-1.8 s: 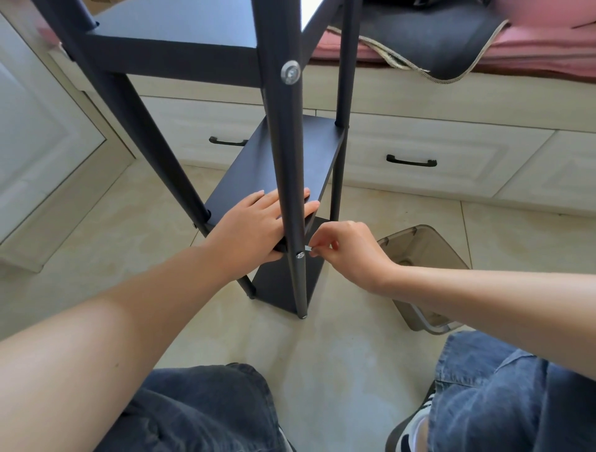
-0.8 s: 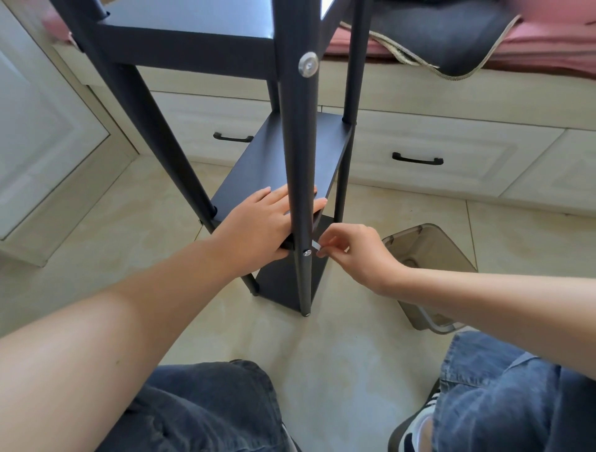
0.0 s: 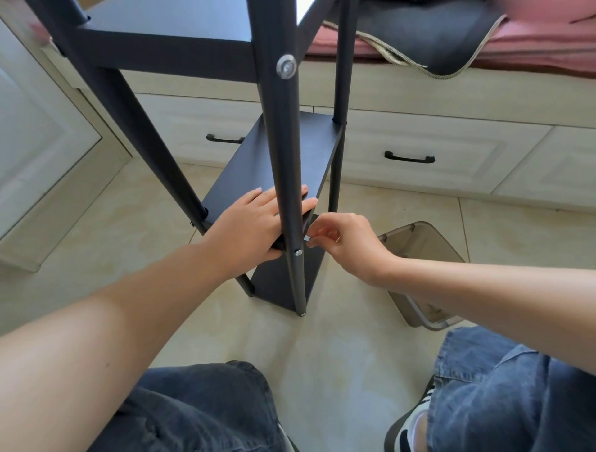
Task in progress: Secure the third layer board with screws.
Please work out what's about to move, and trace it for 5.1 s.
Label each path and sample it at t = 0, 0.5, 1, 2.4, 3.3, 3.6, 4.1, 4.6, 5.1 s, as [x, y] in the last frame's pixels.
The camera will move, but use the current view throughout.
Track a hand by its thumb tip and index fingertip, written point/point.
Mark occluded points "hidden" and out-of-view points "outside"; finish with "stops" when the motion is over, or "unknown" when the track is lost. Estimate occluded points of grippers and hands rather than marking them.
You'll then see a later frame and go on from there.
black three-tier shelf rack: [269, 164] [271, 165] [270, 165] [231, 163] [220, 162] [220, 163] [229, 182] [216, 194] [228, 195]
small silver wrench: [307, 239] hidden hidden [316, 192] [330, 168] [351, 173] [349, 223] [351, 253] [342, 256]
left hand: [286, 249]/[310, 198] [286, 251]/[309, 199] [289, 248]/[312, 197] [181, 237]/[195, 204] [258, 192]/[275, 145] [244, 190]/[280, 132] [223, 222]/[306, 202] [253, 239]/[293, 203] [290, 245]/[299, 254]
right hand: [316, 236]/[308, 237] [302, 245]/[300, 247] [304, 250]/[302, 251] [332, 200]/[324, 202] [346, 177]/[338, 177] [364, 181]/[358, 182] [365, 219]/[366, 225] [371, 240]/[365, 242] [358, 260]/[353, 259]

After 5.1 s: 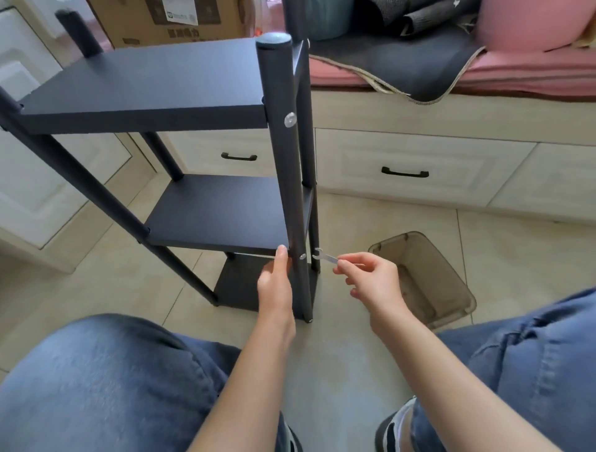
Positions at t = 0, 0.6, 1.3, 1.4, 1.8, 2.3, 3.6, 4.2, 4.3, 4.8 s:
black three-tier shelf rack: [233, 207] [238, 227] stops
small silver wrench: [327, 258] [323, 298] [314, 294] [315, 293] [314, 290] [313, 288] hidden [316, 284] [314, 284] hidden
left hand: [284, 248]/[292, 257] [278, 273]/[297, 282] [282, 276]/[301, 282] [282, 275]/[301, 282] [282, 275]/[296, 280] [282, 275]/[298, 279] [282, 277]/[291, 281] [282, 276]/[295, 280] stops
right hand: [341, 262]/[336, 261] [337, 303]/[331, 300] [320, 295]/[314, 292] [321, 294]/[315, 291] [321, 287]/[315, 286] [319, 286]/[312, 284] [308, 291]/[303, 288] [322, 281]/[316, 279] [320, 283]/[314, 280] [311, 286]/[305, 284]

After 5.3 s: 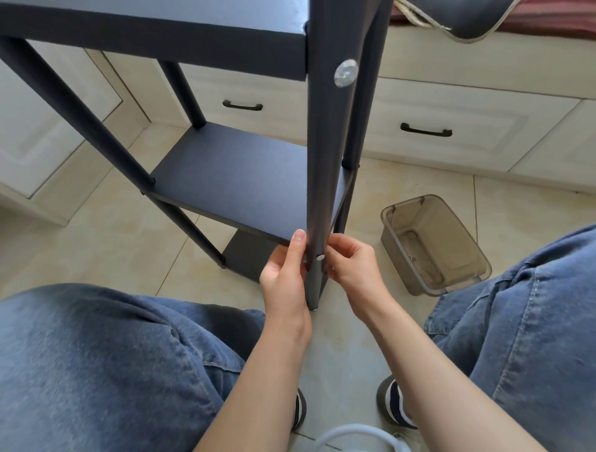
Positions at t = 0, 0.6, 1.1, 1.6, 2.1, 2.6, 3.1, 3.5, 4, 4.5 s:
black three-tier shelf rack: [251, 174] [252, 174] [253, 174] [252, 174] [252, 174] [252, 175] [253, 176] [252, 175] [254, 173] [280, 175]
small silver wrench: hidden [333, 243] hidden hidden hidden hidden [349, 229] [356, 226] [389, 198] [412, 149]
left hand: [297, 231]/[311, 235] [299, 229]/[314, 236] [298, 231]/[315, 235] [299, 234]/[314, 236] [298, 234]/[311, 237] [297, 232]/[310, 238] [305, 248]/[289, 222] [329, 236]/[292, 209] [323, 244]/[310, 226] [321, 251]/[304, 205]
right hand: [315, 242]/[308, 241] [339, 241]/[334, 237] [332, 240]/[327, 236] [318, 244]/[313, 241] [314, 245]/[307, 242] [331, 242]/[327, 239] [353, 240]/[350, 239] [358, 241]/[356, 237] [388, 214]/[385, 210] [414, 162]/[407, 158]

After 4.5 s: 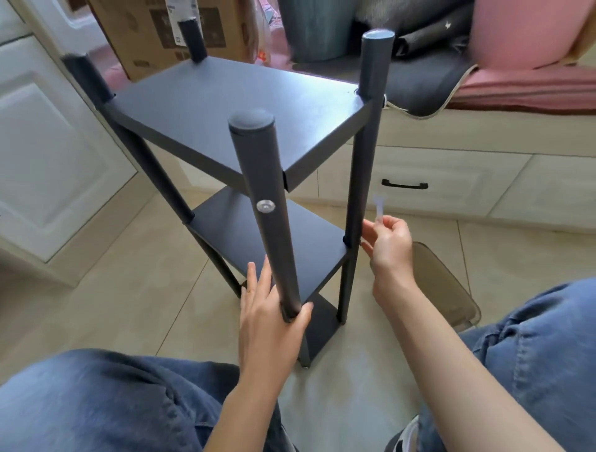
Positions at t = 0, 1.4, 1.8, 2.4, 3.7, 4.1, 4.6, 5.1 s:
black three-tier shelf rack: [268, 238] [274, 221] stops
small silver wrench: [379, 211] [345, 244] [330, 249] [315, 288] [308, 284] stops
left hand: [307, 304]/[290, 262] [264, 281]/[204, 255] [259, 288]/[212, 253] [303, 302]/[263, 258] [308, 295]/[260, 257] stops
right hand: [382, 221]/[376, 217] [349, 257]/[340, 252] [334, 262]/[324, 261] [326, 292]/[320, 291] [314, 283]/[309, 282] [308, 283]/[302, 281] [301, 287]/[296, 285] [298, 287]/[294, 286]

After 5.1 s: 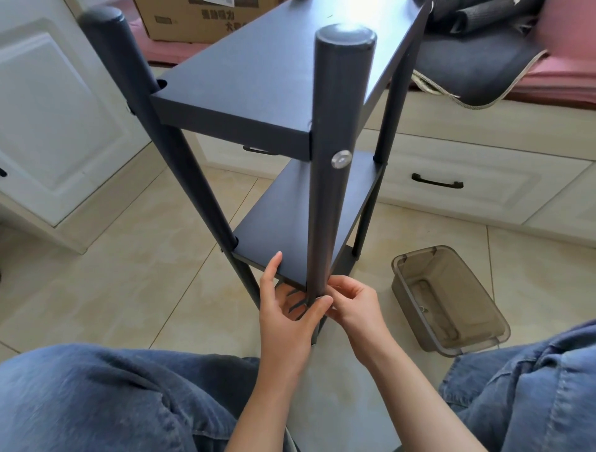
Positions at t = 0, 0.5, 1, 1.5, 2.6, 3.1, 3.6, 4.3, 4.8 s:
right hand: [318, 285]/[313, 283] [341, 280]/[338, 278] [335, 277]/[331, 276] [331, 279]/[326, 277] [326, 283]/[318, 281] [339, 280]/[333, 275] [331, 283]/[323, 279] [322, 284]/[313, 282] [321, 286]/[318, 278]

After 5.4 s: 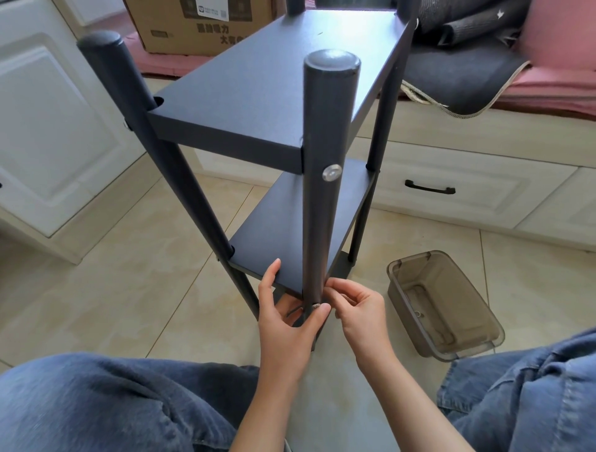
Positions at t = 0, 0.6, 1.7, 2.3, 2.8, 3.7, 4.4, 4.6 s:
black three-tier shelf rack: [304, 219] [302, 220] [303, 216] [304, 216] [303, 217] [301, 191] [259, 137] [251, 108]
small silver wrench: hidden hidden [344, 291] [443, 309] hidden hidden hidden hidden
left hand: [329, 308]/[284, 259] [330, 307]/[284, 259] [327, 296]/[285, 260] [325, 294]/[288, 265] [324, 296]/[289, 265] [289, 192]/[272, 161] [166, 106]/[184, 100] [160, 78]/[169, 86]
right hand: [325, 289]/[320, 282] [326, 291]/[323, 284] [357, 300]/[350, 294] [455, 322]/[449, 322] [445, 321]/[439, 320] [438, 89]/[415, 117] [342, 13]/[330, 47] [326, 6]/[320, 38]

